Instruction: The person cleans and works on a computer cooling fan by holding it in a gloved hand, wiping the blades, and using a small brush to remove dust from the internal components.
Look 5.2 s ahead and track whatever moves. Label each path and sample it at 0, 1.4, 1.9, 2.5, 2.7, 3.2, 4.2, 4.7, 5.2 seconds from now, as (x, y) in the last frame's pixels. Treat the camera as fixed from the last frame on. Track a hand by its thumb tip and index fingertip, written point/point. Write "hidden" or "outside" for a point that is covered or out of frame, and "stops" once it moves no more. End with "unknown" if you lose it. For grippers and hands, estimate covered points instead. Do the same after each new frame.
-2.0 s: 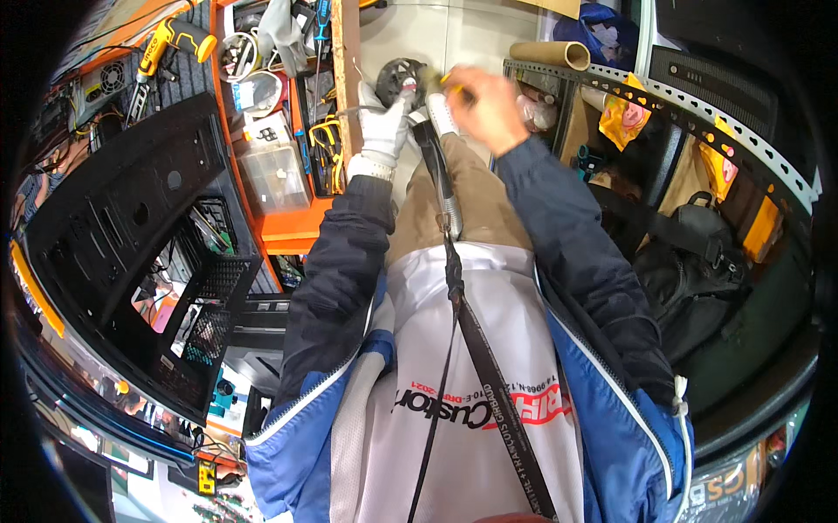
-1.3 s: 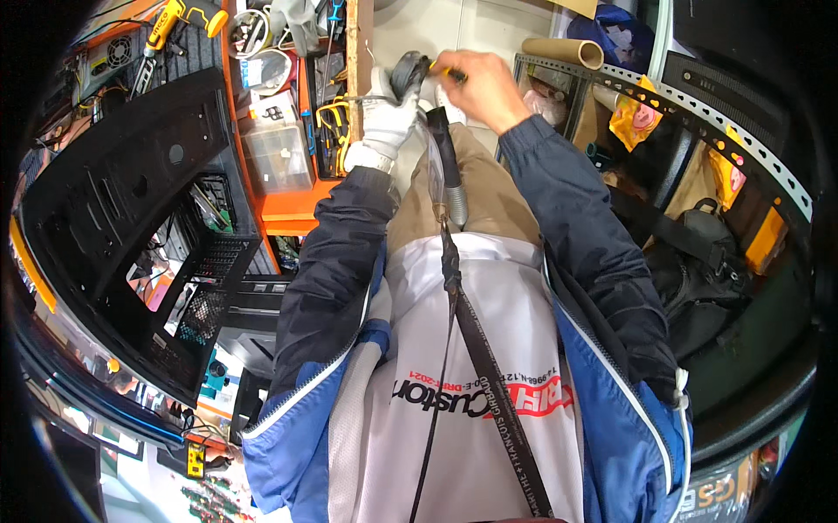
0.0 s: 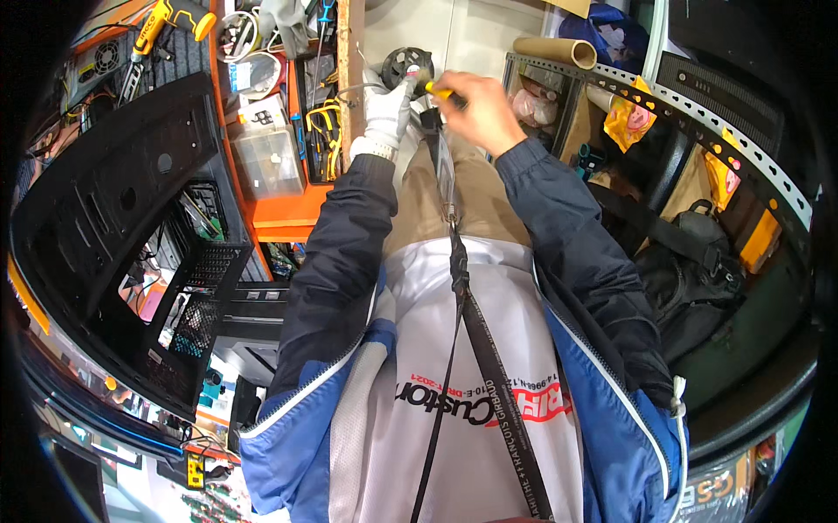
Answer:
black computer cooling fan: (407, 71) (417, 73) (421, 63) (414, 63) (411, 63) (406, 64) (414, 61) (412, 58) (413, 49)
yellow-handled paintbrush: (439, 90) (479, 51) (468, 49) (485, 60) (480, 67) (494, 64) (451, 92) (463, 68) (471, 56)
left hand: (414, 76)/(392, 65) (415, 74)/(397, 61) (424, 67)/(396, 53) (416, 68)/(390, 57) (415, 70)/(391, 54) (412, 71)/(391, 52) (421, 76)/(401, 55) (416, 70)/(398, 48) (413, 64)/(386, 41)
right hand: (445, 93)/(441, 84) (472, 66)/(465, 50) (462, 55)/(464, 48) (485, 48)/(483, 53) (485, 60)/(481, 62) (497, 57)/(493, 60) (445, 78)/(453, 77) (454, 67)/(461, 65) (469, 42)/(470, 43)

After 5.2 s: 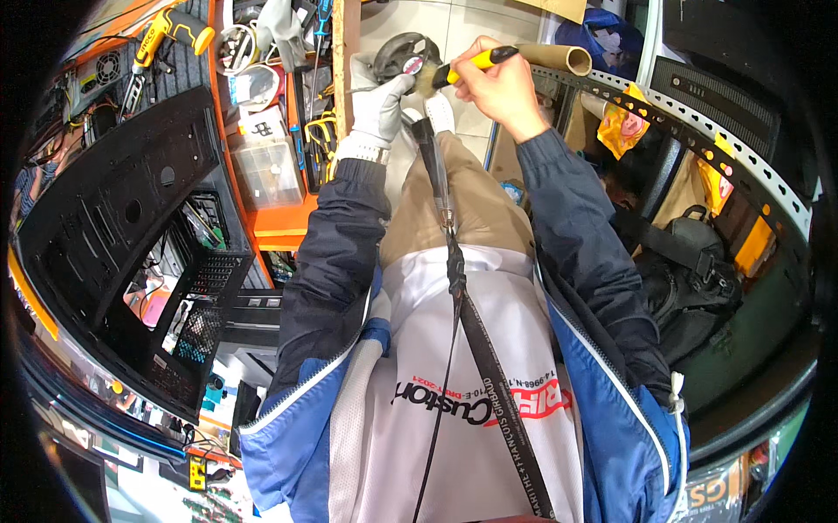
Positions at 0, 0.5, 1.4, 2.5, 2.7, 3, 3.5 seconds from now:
yellow-handled paintbrush: (463, 68) (461, 86) (530, 42) (431, 109) (441, 88) (438, 99) (423, 101)
left hand: (407, 76)/(381, 54) (402, 66)/(384, 54) (411, 79)/(388, 57) (393, 65)/(376, 59) (399, 73)/(378, 65) (402, 80)/(382, 74) (404, 80)/(382, 72)
right hand: (461, 54)/(463, 56) (452, 78)/(454, 84) (536, 44)/(532, 45) (435, 107)/(434, 98) (439, 95)/(437, 86) (445, 106)/(432, 96) (440, 118)/(421, 113)

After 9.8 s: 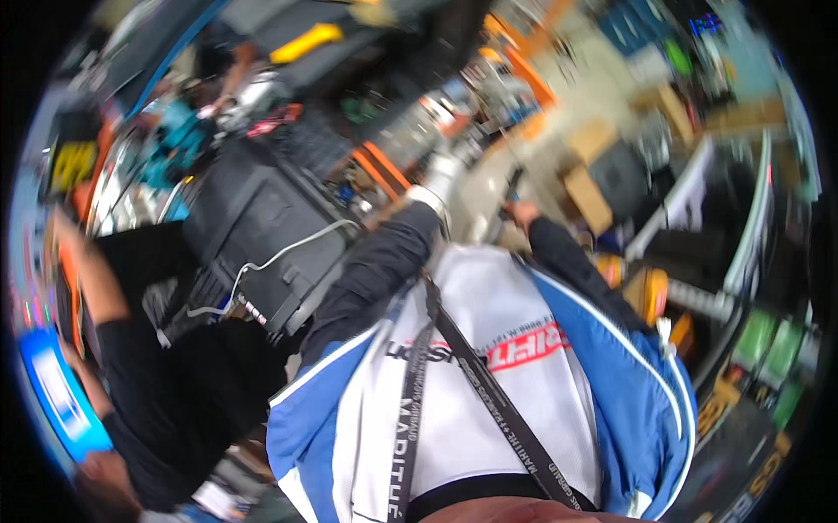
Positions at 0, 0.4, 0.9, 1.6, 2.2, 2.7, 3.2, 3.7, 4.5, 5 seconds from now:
black computer cooling fan: hidden (502, 167) (515, 168) (512, 175) (518, 176) (523, 176) (524, 177) (515, 167) stops
small blue-handled brush: hidden (525, 223) (538, 203) (535, 189) (533, 189) (538, 191) (543, 192) (547, 186) (534, 187) (538, 191)
gray vacuum hose with black nozzle: (513, 190) (515, 212) (512, 205) stops
right hand: (500, 206)/(505, 211) (514, 219)/(509, 225) (541, 208)/(539, 204) (535, 193)/(534, 194) (535, 194)/(538, 204) (541, 193)/(542, 202) (549, 197)/(549, 201) (550, 191)/(549, 192) (535, 192)/(532, 196) (534, 192)/(532, 197)

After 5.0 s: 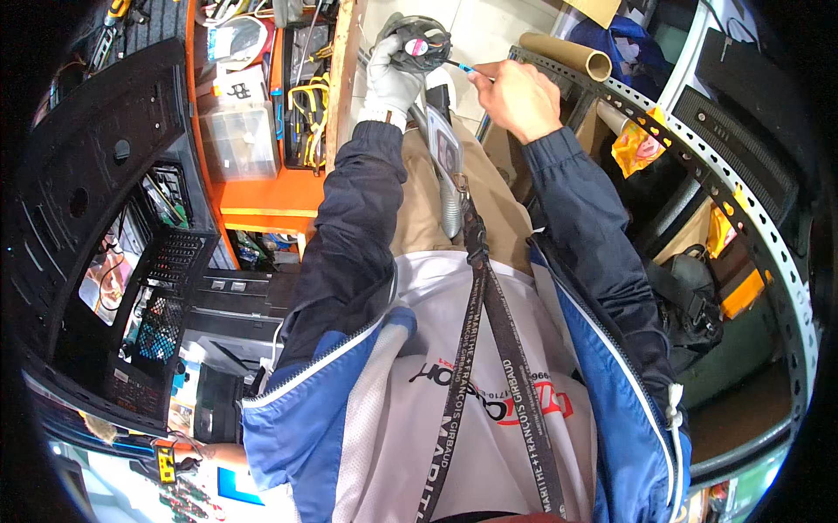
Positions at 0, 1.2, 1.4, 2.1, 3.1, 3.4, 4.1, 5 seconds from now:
small blue-handled brush: (466, 69) (435, 64) (442, 67) (448, 69) (462, 59) (461, 63) (468, 66) (449, 70)
left hand: (393, 37)/(405, 22) (393, 28)/(409, 13) (387, 27)/(407, 11) (403, 28)/(404, 11) (411, 32)/(421, 12) (404, 35)/(417, 17) (402, 18)/(420, 13) (396, 29)/(420, 17)
right hand: (458, 81)/(463, 80) (449, 74)/(451, 71) (450, 74)/(455, 75) (460, 86)/(468, 90) (471, 65)/(471, 59) (467, 73)/(467, 72) (473, 73)/(475, 64) (462, 73)/(463, 75)

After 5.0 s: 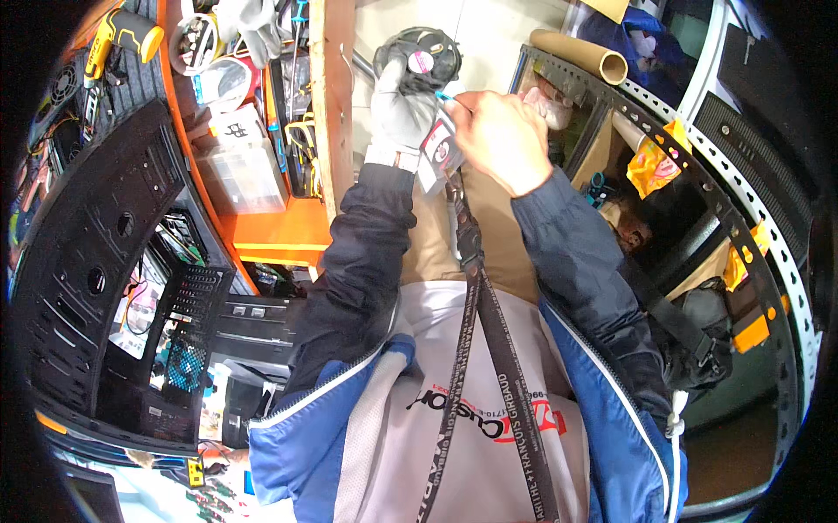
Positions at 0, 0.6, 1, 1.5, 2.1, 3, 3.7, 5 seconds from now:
black computer cooling fan: (420, 60) (434, 57) (425, 72) (421, 67) (421, 50) (413, 61) (431, 60) (419, 43)
small blue-handled brush: (444, 97) (465, 80) (471, 101) (489, 89) (446, 94) (430, 100) (463, 76) (470, 81)
left hand: (383, 54)/(410, 36) (394, 41)/(413, 35) (388, 57)/(420, 48) (387, 55)/(418, 45) (382, 40)/(404, 25) (360, 51)/(406, 24) (381, 40)/(417, 24) (360, 36)/(417, 13)
right hand: (457, 101)/(461, 99) (476, 91)/(476, 85) (478, 107)/(479, 98) (494, 99)/(498, 95) (463, 102)/(469, 94) (450, 107)/(457, 103) (477, 89)/(479, 78) (476, 100)/(477, 92)

